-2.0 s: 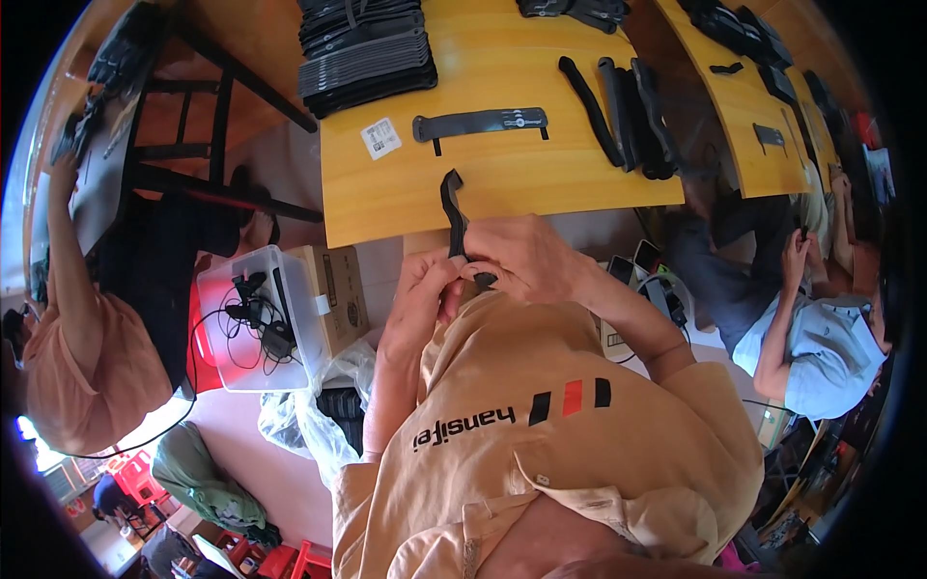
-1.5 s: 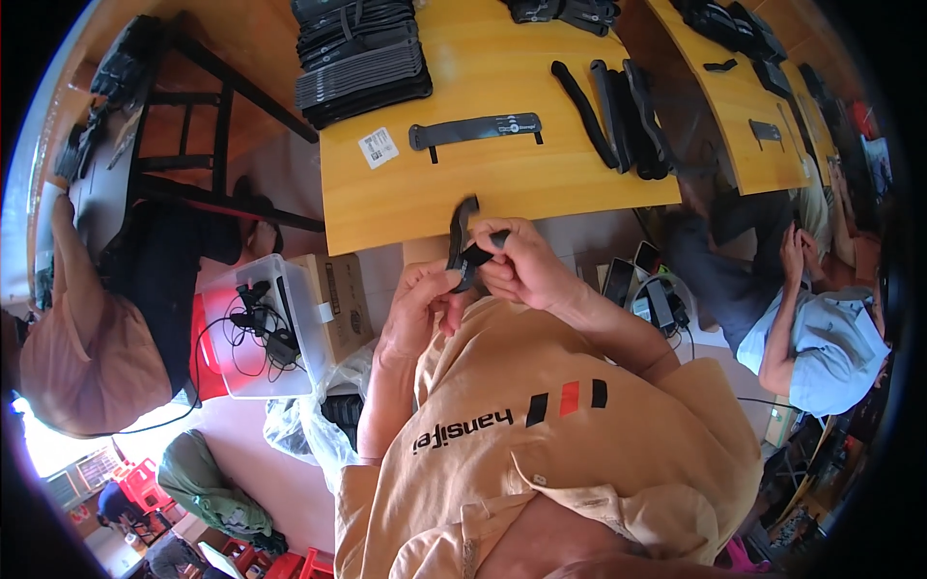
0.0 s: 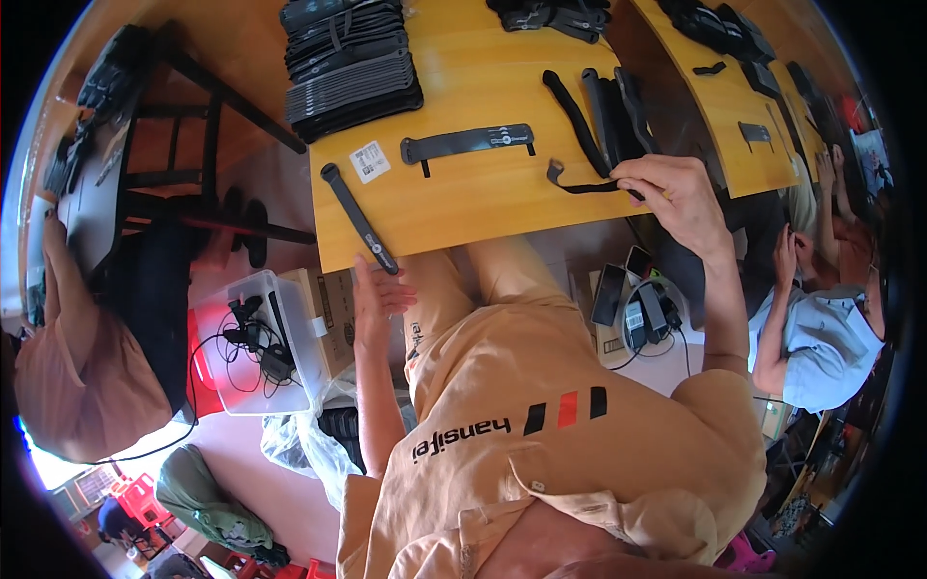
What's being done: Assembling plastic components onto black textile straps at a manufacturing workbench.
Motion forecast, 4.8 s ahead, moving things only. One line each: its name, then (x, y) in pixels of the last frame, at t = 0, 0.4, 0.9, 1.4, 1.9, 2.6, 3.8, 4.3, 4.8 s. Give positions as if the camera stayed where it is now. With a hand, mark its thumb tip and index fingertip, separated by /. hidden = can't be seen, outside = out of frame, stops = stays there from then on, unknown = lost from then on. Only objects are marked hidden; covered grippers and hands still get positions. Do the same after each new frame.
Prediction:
black strap with white logo: (591, 187) (552, 230) (491, 193) (474, 153) stops
left hand: (358, 257)/(395, 277) (473, 215)/(471, 189) (439, 215)/(440, 223) (416, 169)/(414, 172) (416, 164)/(406, 170) stops
right hand: (630, 182)/(623, 177) (548, 234)/(541, 222) (554, 185)/(545, 174) (536, 157)/(530, 147) (531, 153)/(530, 146) (529, 152)/(532, 147) (537, 153)/(534, 146) stops

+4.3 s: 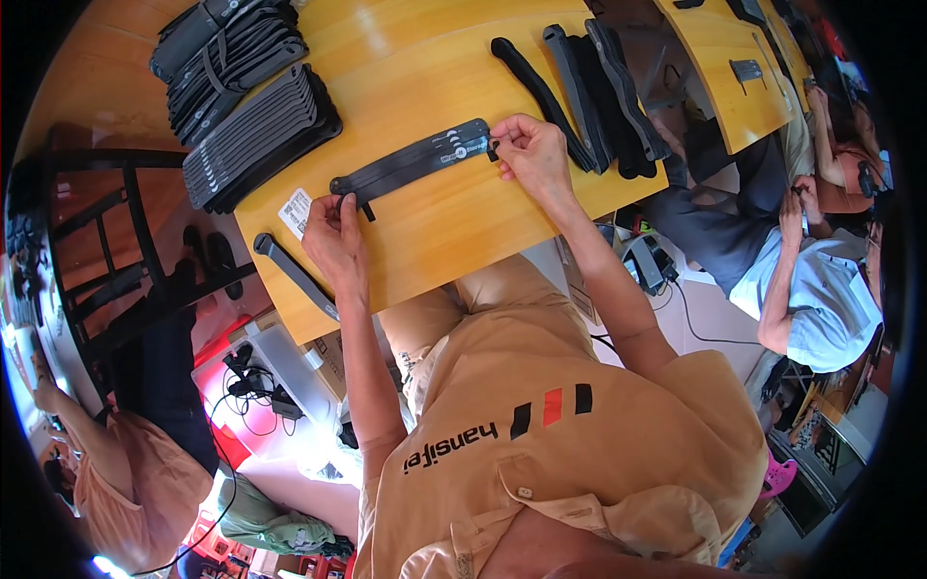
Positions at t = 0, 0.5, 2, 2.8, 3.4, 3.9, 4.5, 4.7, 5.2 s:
bunch of black hook-and-loop straps: (295, 274) (295, 274) (295, 274) (295, 274) (295, 274) (295, 274) (295, 274) (295, 274) (323, 280)
left hand: (349, 197)/(343, 206) (349, 194)/(340, 202) (404, 198)/(369, 164) (683, 184)/(592, 58) (552, 102)/(496, 50) (339, 154)/(301, 152) (270, 303)/(253, 288) (268, 349)/(268, 326) (345, 322)/(365, 308)
right hand: (498, 147)/(493, 137) (499, 145)/(494, 136) (461, 166)/(458, 129) (437, 447)/(436, 433) (460, 456)/(459, 443) (409, 495)/(408, 484) (390, 448)/(389, 443) (383, 344)/(360, 337) (376, 337)/(359, 335)

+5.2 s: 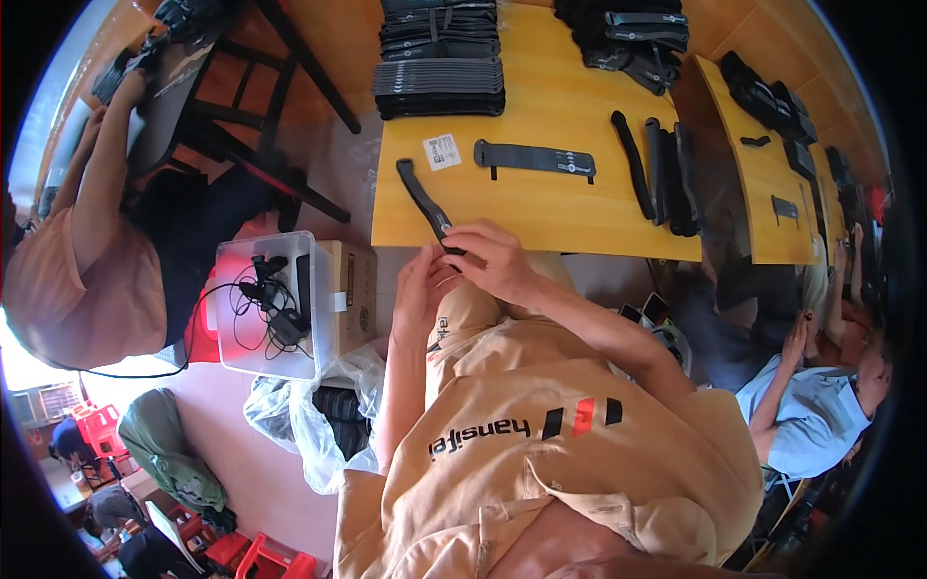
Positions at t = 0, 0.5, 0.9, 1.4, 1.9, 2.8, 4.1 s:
bunch of black hook-and-loop straps: (427, 207) (442, 201) (441, 192) (441, 197) (448, 209) (451, 226) (468, 207)
left hand: (429, 245)/(448, 246) (478, 223)/(485, 223) (494, 225)/(492, 219) (493, 225)/(491, 224) (493, 227)/(495, 231) (496, 248)/(488, 271) (479, 259)/(481, 280)
right hand: (455, 261)/(448, 247) (517, 251)/(512, 240) (525, 250)/(517, 238) (524, 246)/(519, 238) (527, 247)/(519, 241) (512, 251)/(510, 246) (497, 254)/(495, 254)

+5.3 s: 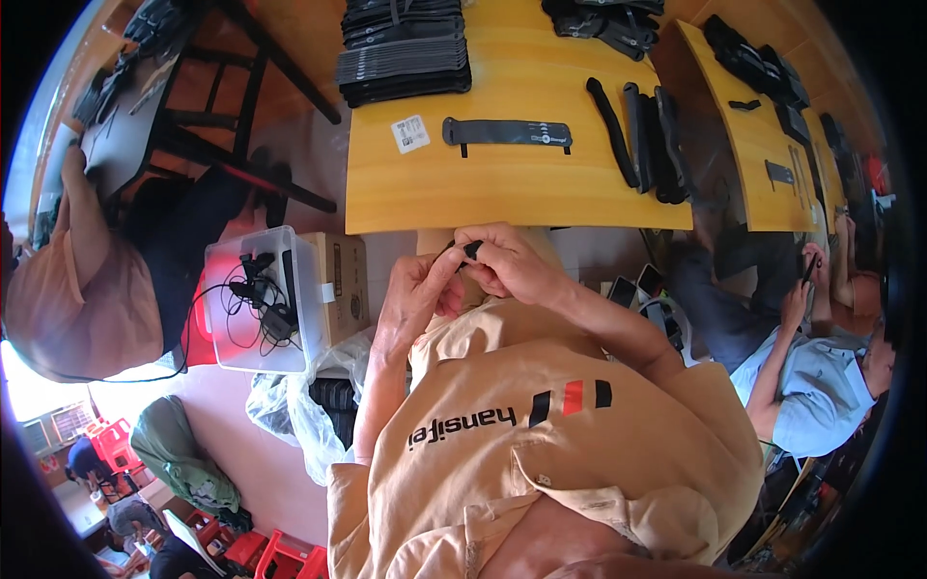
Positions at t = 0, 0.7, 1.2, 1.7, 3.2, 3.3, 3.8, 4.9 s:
bunch of black hook-and-loop straps: (446, 256) (269, 294) (387, 171) stops
black strap with white logo: (472, 250) (644, 157) (578, 174) (544, 204) (503, 153) stops
left hand: (443, 246)/(457, 285) (217, 337)/(223, 372) (375, 214)/(400, 233) (424, 199)/(427, 187) (449, 151)/(440, 158) stops
right hand: (466, 248)/(473, 268) (714, 139)/(698, 142) (637, 192)/(641, 188) (608, 218)/(601, 210) (565, 157)/(567, 152) stops

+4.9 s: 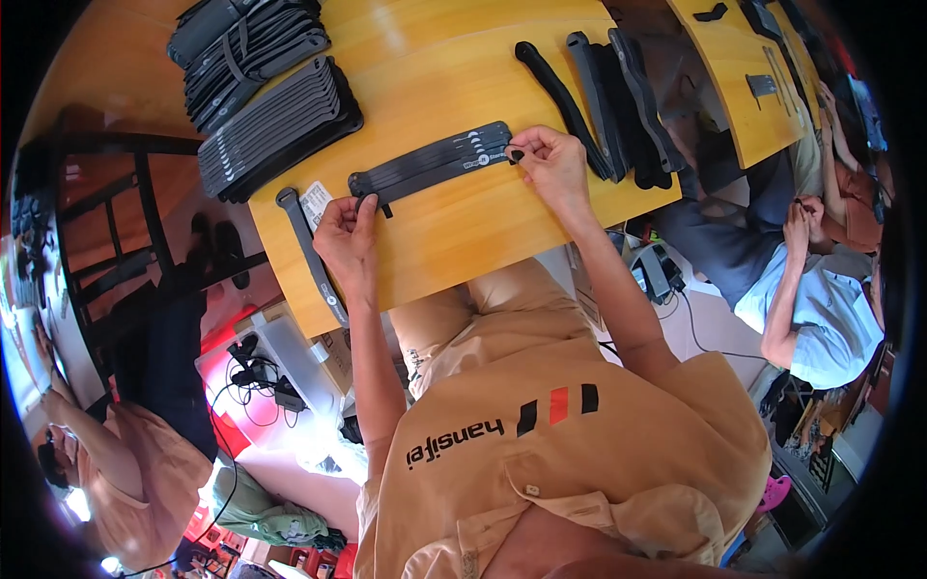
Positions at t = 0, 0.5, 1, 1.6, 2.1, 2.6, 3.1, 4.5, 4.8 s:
bunch of black hook-and-loop straps: (310, 255) (310, 255) (310, 255) (310, 255) (310, 255) (310, 255) (310, 255) (350, 336) (339, 327)
left hand: (370, 197)/(363, 206) (368, 195)/(362, 206) (368, 195)/(361, 206) (366, 190)/(354, 202) (360, 183)/(350, 193) (448, 346)/(448, 332) (470, 374)/(464, 371) (343, 366)/(382, 346) (347, 352)/(366, 331)
right hand: (510, 150)/(511, 145) (508, 150)/(512, 147) (509, 149)/(511, 146) (507, 145)/(511, 142) (512, 136)/(512, 135) (523, 190)/(517, 184) (476, 245)/(470, 242) (383, 377)/(349, 392) (420, 349)/(388, 358)

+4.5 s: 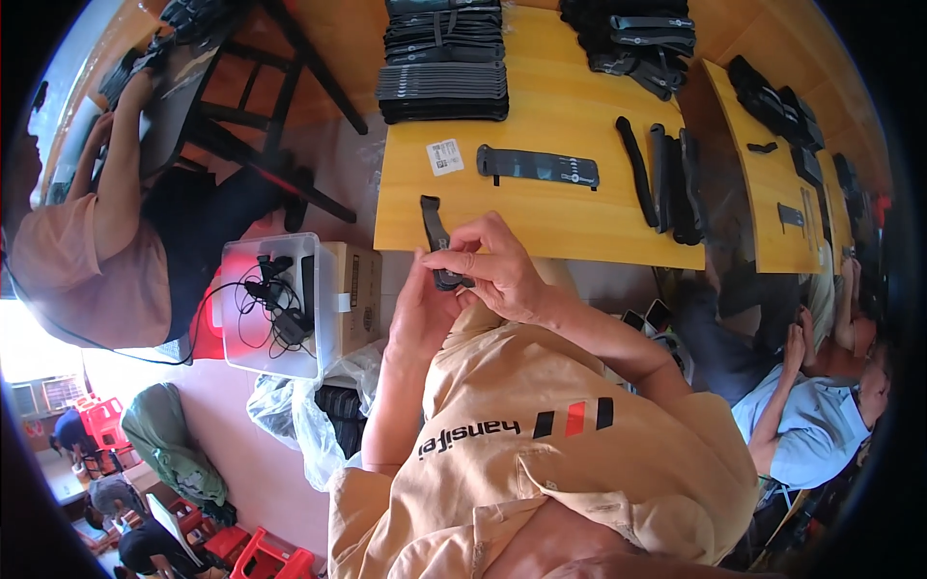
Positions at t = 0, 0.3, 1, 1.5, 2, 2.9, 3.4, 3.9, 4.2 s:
bunch of black hook-and-loop straps: (437, 240) (424, 237) (419, 223) (417, 223) (412, 220) (439, 230) (429, 225) (417, 222) (416, 225)
left hand: (424, 252)/(464, 253) (434, 244)/(456, 238) (474, 248)/(474, 233) (486, 246)/(478, 234) (489, 246)/(481, 236) (482, 244)/(488, 246) (485, 243)/(487, 241) (491, 248)/(488, 243) (492, 249)/(487, 243)
right hand: (457, 272)/(433, 256) (496, 266)/(477, 249) (509, 268)/(502, 259) (512, 259)/(506, 250) (508, 255)/(509, 249) (520, 268)/(513, 260) (519, 268)/(513, 259) (515, 266)/(511, 259) (513, 261)/(509, 255)

